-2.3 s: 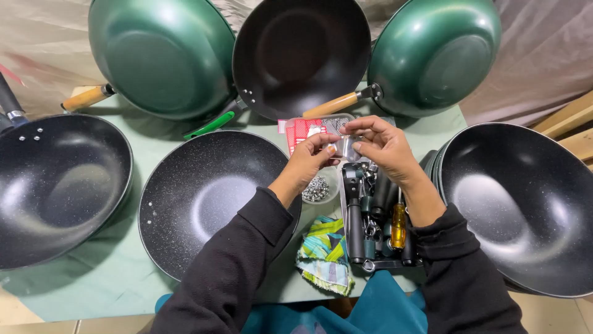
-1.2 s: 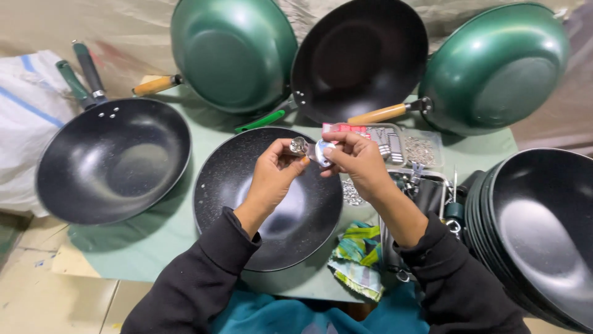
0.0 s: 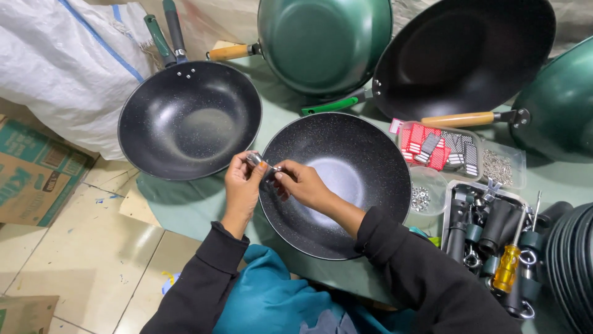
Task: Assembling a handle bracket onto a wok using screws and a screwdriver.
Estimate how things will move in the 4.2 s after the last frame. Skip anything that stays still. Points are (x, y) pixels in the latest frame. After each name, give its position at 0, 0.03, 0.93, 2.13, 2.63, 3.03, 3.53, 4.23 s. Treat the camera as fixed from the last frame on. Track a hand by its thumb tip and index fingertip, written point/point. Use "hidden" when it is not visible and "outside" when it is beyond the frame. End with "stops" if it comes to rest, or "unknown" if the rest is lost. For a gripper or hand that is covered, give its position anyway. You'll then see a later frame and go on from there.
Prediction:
silver metal handle bracket: (259, 164) (259, 165) (246, 172) (255, 171) stops
small silver screw: (277, 169) (278, 170) (265, 173) hidden hidden hidden hidden hidden
left hand: (266, 161)/(256, 153) (266, 161)/(257, 153) (254, 172)/(247, 163) (261, 173)/(258, 170) (259, 170)/(257, 168) (258, 170)/(255, 169) (263, 174)/(262, 176) (261, 175)/(263, 176)
right hand: (276, 174)/(272, 175) (276, 175)/(273, 176) (264, 179)/(263, 175) (265, 229)/(267, 186) (276, 231)/(267, 187) stops

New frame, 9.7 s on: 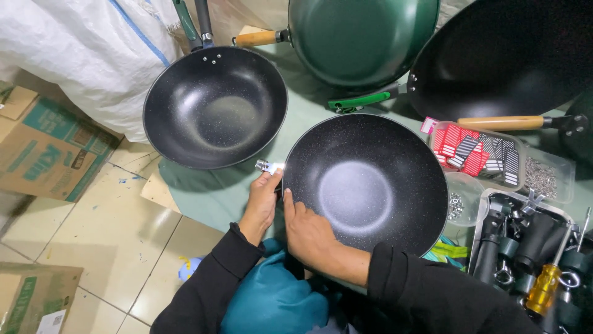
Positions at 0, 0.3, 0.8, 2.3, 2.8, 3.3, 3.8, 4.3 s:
left hand: (281, 168)/(284, 168) (280, 169)/(285, 171) (280, 167)/(286, 170) (290, 172)/(274, 183) (281, 168)/(282, 180) (281, 169)/(276, 185) (281, 170)/(286, 175) (280, 170)/(281, 174)
right hand: (296, 225)/(290, 192) (297, 226)/(290, 193) (297, 225)/(289, 192) (301, 238)/(290, 199) stops

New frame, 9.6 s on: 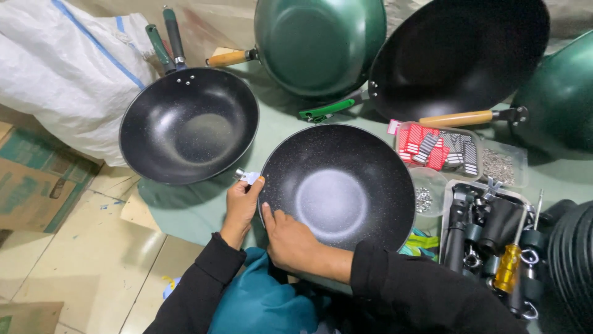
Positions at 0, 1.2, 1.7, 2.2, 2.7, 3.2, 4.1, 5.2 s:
black speckled wok without handle: (336, 197) (329, 199) (326, 199) (328, 200) (325, 200) stops
right hand: (274, 243)/(268, 206) (434, 179)/(428, 175) (415, 184)/(408, 185) (412, 183)/(408, 185) (421, 188)/(413, 184) (424, 190)/(417, 191) (435, 183)/(424, 183) (421, 173)/(430, 187)

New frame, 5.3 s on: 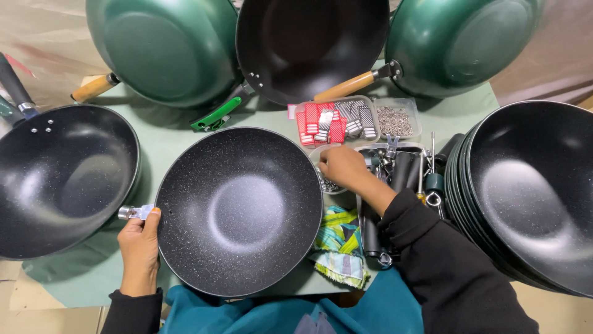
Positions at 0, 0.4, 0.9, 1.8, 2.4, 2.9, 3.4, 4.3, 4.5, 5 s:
black speckled wok without handle: (238, 212) (240, 212) (242, 211) (245, 209) (246, 210) (244, 209) (240, 211) (242, 210) (243, 210) (249, 208)
small silver screw: hidden hidden hidden hidden hidden hidden (155, 191) (140, 203) (143, 202) (149, 202)
left hand: (157, 210)/(157, 210) (159, 212)/(157, 210) (158, 210)/(159, 211) (161, 211)/(162, 211) (159, 209)/(161, 210) (156, 207)/(158, 210) (153, 207)/(157, 216) (146, 206)/(148, 204) (145, 205)/(148, 205) (152, 215)/(153, 211)
right hand: (324, 162)/(326, 169) (324, 173)/(321, 170) (321, 172)/(319, 165) (325, 166)/(324, 165) (334, 164)/(337, 167) (266, 163)/(269, 161) (158, 193)/(159, 191) (144, 198)/(146, 200) (143, 200)/(145, 203) (149, 193)/(151, 195)

